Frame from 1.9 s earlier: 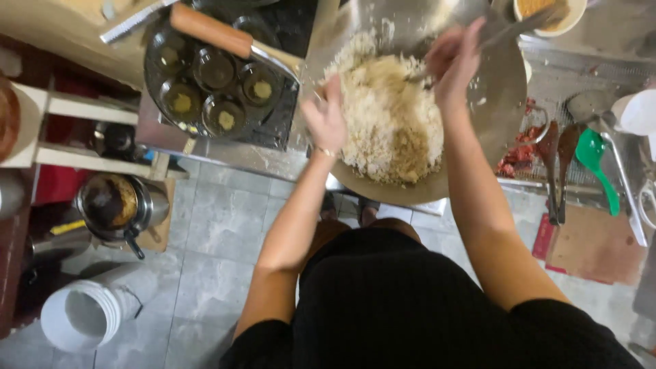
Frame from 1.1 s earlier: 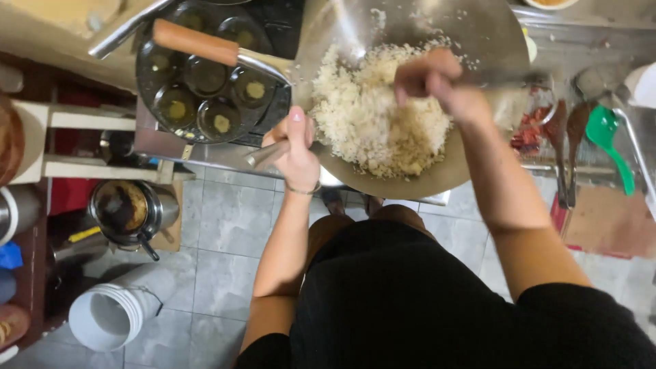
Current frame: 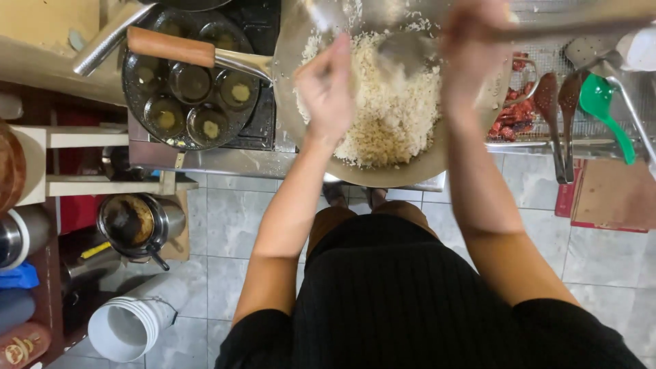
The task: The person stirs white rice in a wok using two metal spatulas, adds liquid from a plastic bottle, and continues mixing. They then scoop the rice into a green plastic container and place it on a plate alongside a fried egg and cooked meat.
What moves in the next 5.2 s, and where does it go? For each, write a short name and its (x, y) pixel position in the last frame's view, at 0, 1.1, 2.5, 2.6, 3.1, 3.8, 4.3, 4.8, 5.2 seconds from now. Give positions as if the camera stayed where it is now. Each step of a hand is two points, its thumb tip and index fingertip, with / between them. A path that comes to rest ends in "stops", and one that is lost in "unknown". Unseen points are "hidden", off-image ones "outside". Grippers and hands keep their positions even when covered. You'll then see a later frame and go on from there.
smaller metal spatula: (333, 70) (304, 87) (284, 66) (278, 78) (271, 101) (335, 60) (339, 85) (288, 85) (300, 80)
long metal spatula: (492, 36) (400, 16) (371, 0) (381, 5) (479, 24) (469, 82) (460, 62) (480, 9) (493, 50)
cooked white rice: (377, 100) (369, 100) (361, 108) (362, 107) (366, 95) (367, 89) (366, 80) (372, 90) (372, 87)
left hand: (349, 53)/(350, 87) (306, 61)/(322, 99) (283, 30)/(296, 69) (272, 35)/(285, 76) (272, 61)/(280, 100) (357, 37)/(349, 80) (353, 68)/(351, 102) (297, 55)/(293, 73) (315, 49)/(320, 89)
right hand: (468, 13)/(444, 30) outside/(370, 20) outside outside outside/(464, 18) (444, 52)/(423, 80) (443, 44)/(424, 73) outside/(450, 7) (476, 35)/(435, 57)

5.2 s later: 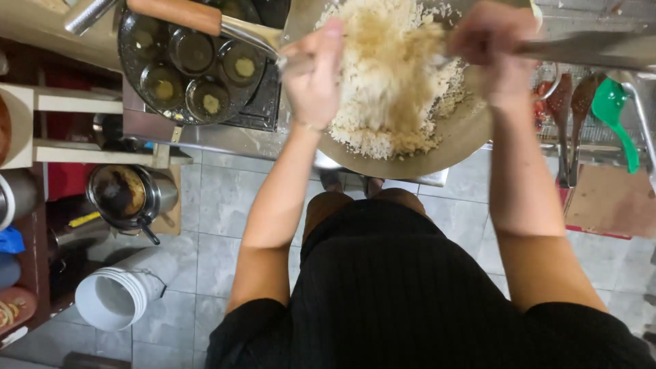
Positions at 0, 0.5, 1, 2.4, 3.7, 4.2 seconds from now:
smaller metal spatula: (313, 64) (347, 74) (328, 99) (311, 145) (360, 146) (312, 148)
long metal spatula: (518, 48) (453, 51) outside outside (434, 77) (487, 52)
cooked white rice: (387, 77) (384, 77) (374, 81) (358, 95) (377, 73) (380, 84)
left hand: (331, 31)/(332, 74) (354, 55)/(361, 63) (334, 71)/(339, 105) (322, 128)/(322, 162) (388, 123)/(376, 153) (330, 129)/(326, 161)
right hand: (504, 31)/(454, 51) (447, 31)/(418, 52) outside outside (445, 52)/(423, 74) (483, 20)/(443, 36)

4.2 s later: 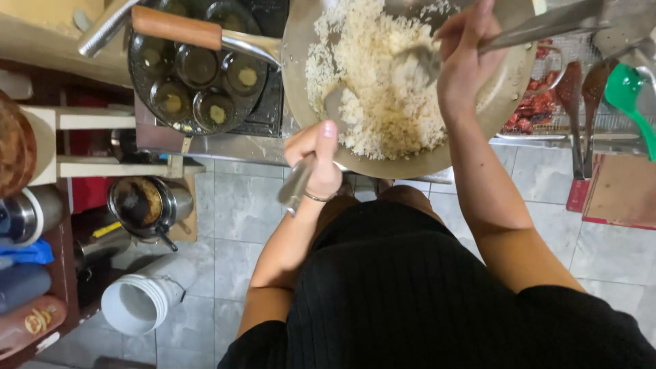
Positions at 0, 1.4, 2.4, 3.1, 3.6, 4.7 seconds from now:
smaller metal spatula: (315, 149) (299, 156) (302, 63) (316, 66) (350, 50) (310, 98)
long metal spatula: (487, 43) (460, 28) (497, 60) (518, 6) (438, 31) outside
cooked white rice: (379, 82) (373, 78) (383, 81) (396, 69) (389, 86) (381, 79)
left hand: (330, 129)/(329, 161) (306, 133)/(309, 169) (325, 35)/(320, 75) (339, 40)/(327, 35) (370, 31)/(361, 68) (320, 72)/(328, 104)
right hand: (481, 12)/(442, 31) (437, 6)/(412, 29) (475, 29)/(451, 54) outside/(477, 15) outside/(435, 37) outside

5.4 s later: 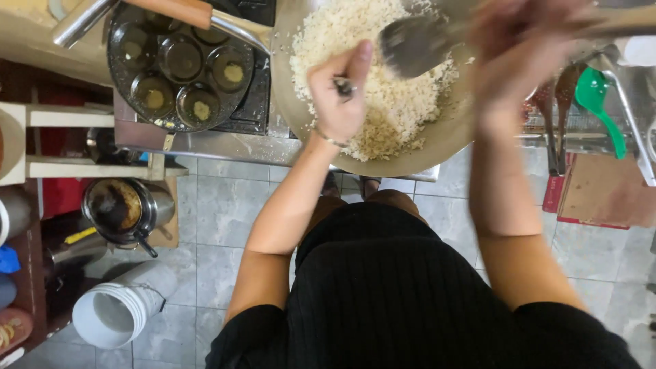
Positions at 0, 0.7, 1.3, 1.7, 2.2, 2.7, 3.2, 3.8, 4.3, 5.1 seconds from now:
smaller metal spatula: (345, 87) (327, 89) (338, 53) (287, 104) (282, 111) (254, 122) stops
long metal spatula: (502, 29) (481, 66) (459, 29) (503, 75) (514, 107) (516, 118) stops
cooked white rice: (374, 77) (367, 70) (371, 82) (372, 78) (363, 94) stops
left hand: (365, 54)/(369, 86) (337, 57)/(345, 91) (342, 25)/(343, 62) (291, 71)/(293, 72) (275, 95)/(257, 88) (288, 184)/(247, 165) (402, 321)/(388, 338) outside outside outside/(624, 132)
right hand: (548, 2)/(499, 13) (481, 37)/(447, 59) outside/(449, 17) (505, 44)/(479, 66) (635, 112)/(627, 84) (423, 207)/(420, 203) (369, 237)/(367, 228) (389, 294)/(384, 280) (512, 224)/(510, 217) outside

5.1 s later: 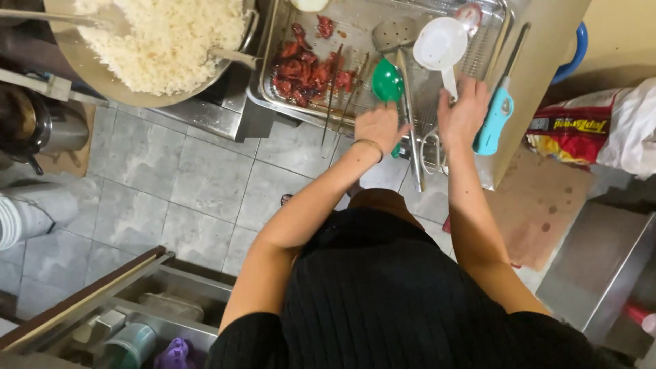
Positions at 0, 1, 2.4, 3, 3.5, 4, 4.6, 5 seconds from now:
green plastic rice scoop: (388, 92) (388, 92) outside (176, 0) outside (108, 0) (109, 19) (139, 42)
white plastic measuring cup: (441, 47) (445, 23) (136, 34) (146, 43) (153, 39) (150, 37) (135, 35) (128, 39)
left hand: (411, 128)/(392, 120) (413, 67)/(413, 59) (115, 48)/(114, 57) (121, 48)/(131, 57) (128, 50)/(145, 55) (126, 49)/(142, 52) (113, 54)/(128, 54) (107, 55)/(123, 58)
right hand: (446, 93)/(458, 85) (431, 130)/(431, 122) (159, 17)/(168, 14) (172, 34)/(179, 19) (123, 11)/(125, 3) outside/(113, 7) (132, 32)/(125, 44) (141, 54)/(159, 45)

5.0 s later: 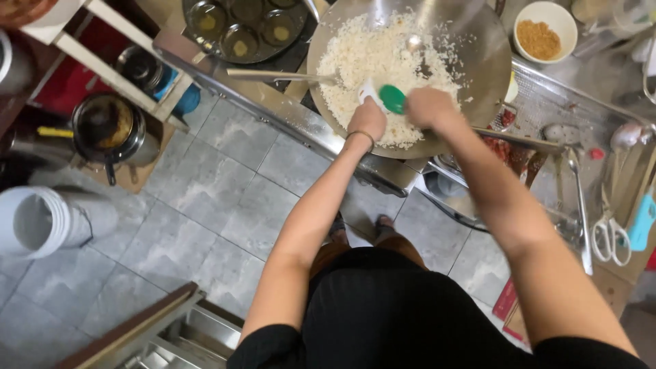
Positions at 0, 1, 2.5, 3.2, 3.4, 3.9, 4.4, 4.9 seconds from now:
green plastic rice scoop: (398, 100) (389, 86) (389, 86) (410, 41) (391, 36) (443, 72) (416, 64) (399, 102)
white plastic measuring cup: (373, 94) (256, 306) outside (391, 123) (392, 108) (383, 103) (387, 101) (385, 108)
left hand: (379, 106)/(375, 109) (303, 329)/(296, 315) outside (386, 131)/(391, 138) (383, 112)/(392, 112) (380, 110)/(386, 114) (384, 109)/(386, 114) (388, 111)/(388, 118)
right hand: (409, 111)/(415, 106) (289, 305)/(280, 307) outside (444, 53)/(444, 31) (424, 43)/(414, 31) (453, 99)/(457, 91) (421, 106)/(425, 83) (406, 141)/(407, 116)

